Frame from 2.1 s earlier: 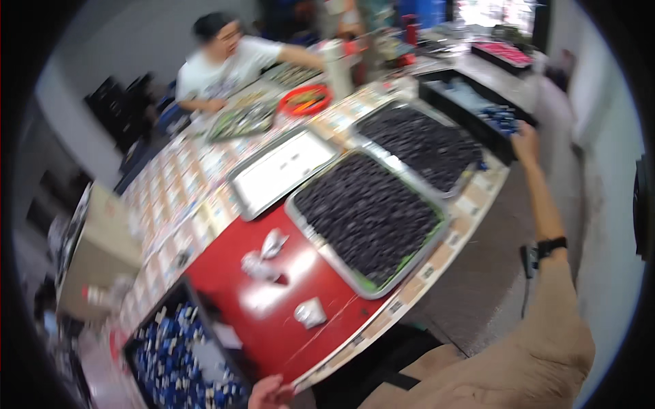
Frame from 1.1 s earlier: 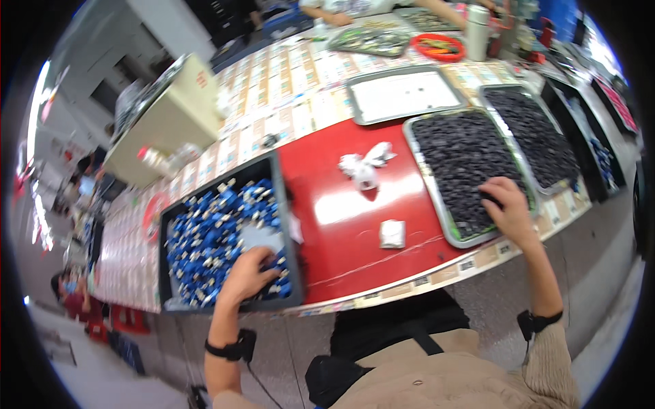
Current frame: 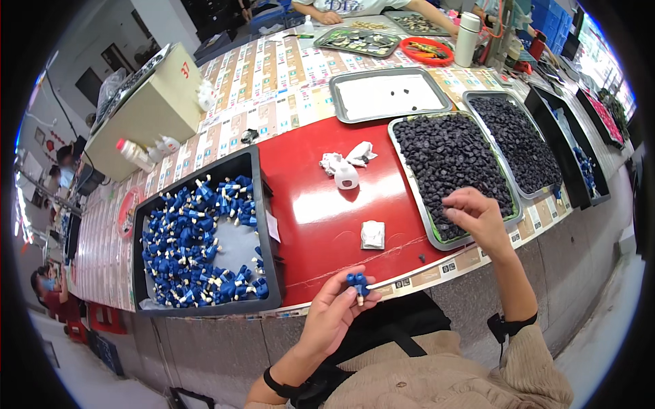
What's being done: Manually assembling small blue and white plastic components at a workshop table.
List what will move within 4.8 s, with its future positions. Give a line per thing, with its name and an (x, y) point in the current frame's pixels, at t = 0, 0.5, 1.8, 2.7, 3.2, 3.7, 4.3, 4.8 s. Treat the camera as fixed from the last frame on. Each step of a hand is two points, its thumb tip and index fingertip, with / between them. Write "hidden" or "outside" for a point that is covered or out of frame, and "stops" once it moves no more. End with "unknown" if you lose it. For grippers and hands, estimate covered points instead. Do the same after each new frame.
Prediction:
small white glue bottle: (346, 177) (346, 177) (383, 188) (395, 222) (390, 223) (391, 223) (380, 189) (356, 183)
blue and white toy figure: (358, 284) (361, 286) (339, 299) (351, 297) (350, 297) (351, 298) (346, 299) (340, 300)
small black plastic piece: (444, 210) (411, 217) hidden hidden hidden hidden hidden hidden
left hand: (351, 289)/(360, 267) (352, 287)/(363, 270) (332, 300)/(344, 285) (341, 297)/(354, 283) (341, 298)/(354, 284) (341, 299)/(353, 284) (338, 299)/(349, 284) (333, 301)/(343, 286)
right hand: (450, 213)/(446, 206) (418, 223)/(412, 214) (392, 194)/(385, 171) (422, 213)/(403, 209) (417, 214)/(401, 210) (418, 214)/(404, 210) (387, 196)/(386, 178) (396, 177)/(391, 166)

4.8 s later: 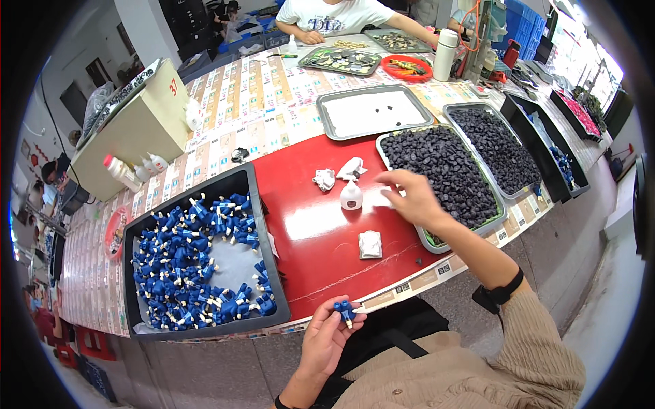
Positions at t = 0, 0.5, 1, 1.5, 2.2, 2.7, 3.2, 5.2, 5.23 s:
blue and white toy figure: (344, 311) (356, 308) (353, 304) (358, 303) (355, 305) (353, 306) (357, 304) (346, 315) (348, 313)
small black plastic piece: hidden hidden (415, 218) (393, 239) (376, 231) (384, 232) (382, 266) hidden hidden
left hand: (337, 312)/(345, 297) (348, 311)/(354, 294) (354, 307)/(358, 292) (352, 308)/(359, 290) (355, 313)/(360, 291) (354, 313)/(358, 291) (360, 311)/(362, 292) (344, 317)/(348, 302) (346, 316)/(350, 301)
right hand: (387, 189)/(382, 179) (422, 185)/(417, 181) (419, 216)/(414, 211) (397, 237)/(391, 236) (381, 230)/(382, 227) (387, 232)/(388, 230) (388, 264)/(386, 262) (487, 190)/(486, 182) (501, 181)/(501, 174)

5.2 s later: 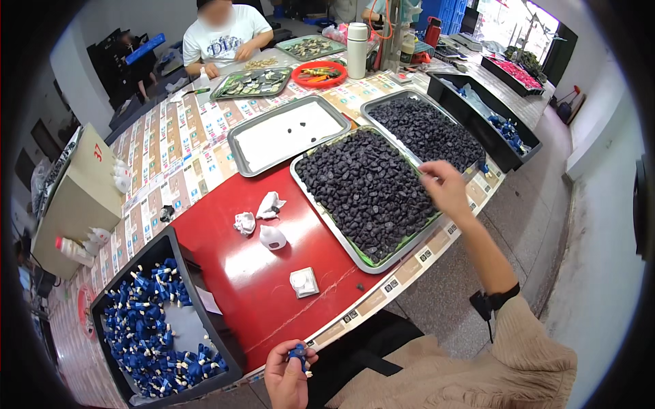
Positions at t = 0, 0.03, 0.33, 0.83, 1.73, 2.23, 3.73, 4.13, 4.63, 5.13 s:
blue and white toy figure: (299, 355) (301, 353) (310, 350) (313, 350) (312, 349) (306, 349) (301, 349) (311, 348) (317, 347) (328, 358)
small black plastic piece: hidden hidden hidden hidden (319, 346) (312, 342) (306, 345) hidden hidden hidden
small black plastic piece: hidden hidden hidden (444, 160) (339, 260) (318, 269) (321, 284) (316, 337) (324, 336) (336, 349)
left hand: (298, 357)/(297, 342) (299, 356)/(299, 340) (309, 352)/(310, 338) (312, 352)/(313, 338) (312, 353)/(312, 338) (309, 354)/(306, 334) (305, 355)/(301, 334) (318, 356)/(308, 335) (324, 356)/(315, 336) (336, 366)/(326, 346)
right hand: (419, 187)/(417, 179) (435, 172)/(433, 164) (442, 158)/(438, 152) (444, 150)/(441, 146) (344, 258)/(335, 251) (321, 270)/(317, 262) (323, 283)/(323, 280) (321, 333)/(319, 329) (326, 333)/(323, 330) (340, 342)/(338, 341)

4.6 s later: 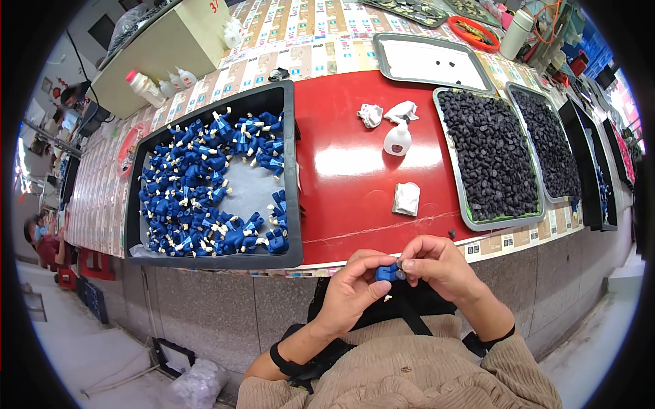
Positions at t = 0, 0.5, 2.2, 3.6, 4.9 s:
blue and white toy figure: (388, 273) (392, 290) hidden hidden hidden
blue and white toy figure: hidden hidden hidden (369, 275) (386, 261)
small black plastic piece: (401, 265) (406, 284) hidden hidden hidden
left hand: (390, 286)/(393, 260) (396, 302)/(400, 276) (257, 221)/(260, 199) (373, 283)/(381, 262) (384, 270)/(391, 243)
right hand: (407, 262)/(403, 259) (413, 279)/(412, 277) (599, 202)/(599, 197) (467, 163)/(463, 157) (431, 196)/(425, 192)

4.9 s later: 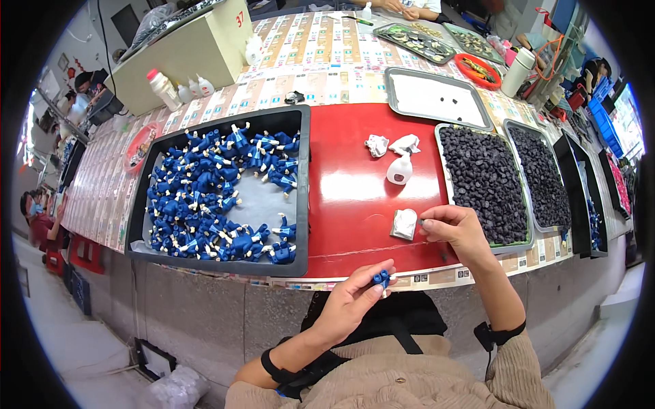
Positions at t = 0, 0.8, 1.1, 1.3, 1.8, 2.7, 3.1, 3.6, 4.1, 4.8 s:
blue and white toy figure: (382, 278) (375, 282) (372, 283) (373, 282) (375, 283) (379, 287) (376, 295) stops
small black plastic piece: (422, 222) (410, 215) (416, 216) (419, 219) (408, 257) (392, 284) (389, 293) (387, 298) stops
left hand: (380, 286)/(388, 262) (376, 288)/(386, 267) (376, 290)/(384, 269) (377, 292)/(384, 270) (379, 293)/(380, 271) (384, 298)/(385, 275) (382, 304)/(384, 282) (379, 301)/(383, 283) (372, 296)/(379, 278) (378, 301)/(380, 282)
right hand: (427, 222)/(422, 218) (419, 216)/(417, 213) (423, 216)/(421, 213) (424, 219)/(423, 216) (414, 257)/(412, 252) (399, 282)/(395, 279) (395, 290)/(395, 289) (417, 277)/(410, 272) (535, 190)/(537, 185) (526, 201)/(521, 195)

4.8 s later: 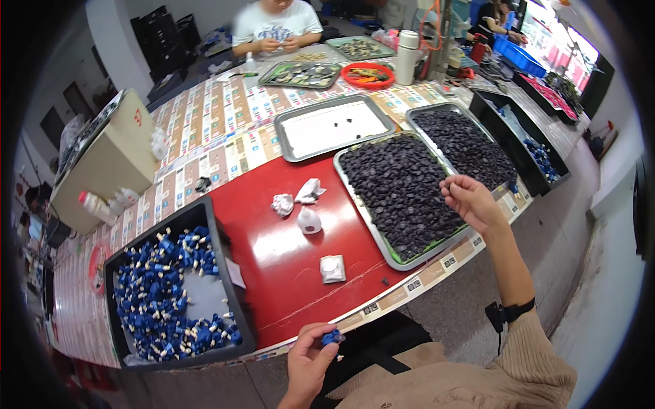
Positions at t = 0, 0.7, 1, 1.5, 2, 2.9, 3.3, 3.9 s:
small black plastic piece: (448, 186) (348, 261) (340, 256) (341, 254) (349, 260) (337, 327) (344, 330) (351, 335)
left hand: (337, 345)/(332, 327) (330, 346)/(325, 329) (328, 345)/(325, 328) (329, 345)/(325, 327) (328, 344)/(323, 325) (338, 344)/(330, 324) (342, 348)/(335, 328) (350, 351)/(337, 328)
right hand: (452, 185)/(446, 182) (353, 259)/(349, 257) (346, 254)/(344, 249) (346, 252)/(345, 249) (353, 259)/(353, 257) (342, 325)/(339, 321) (347, 326)/(348, 325) (355, 331)/(352, 328)

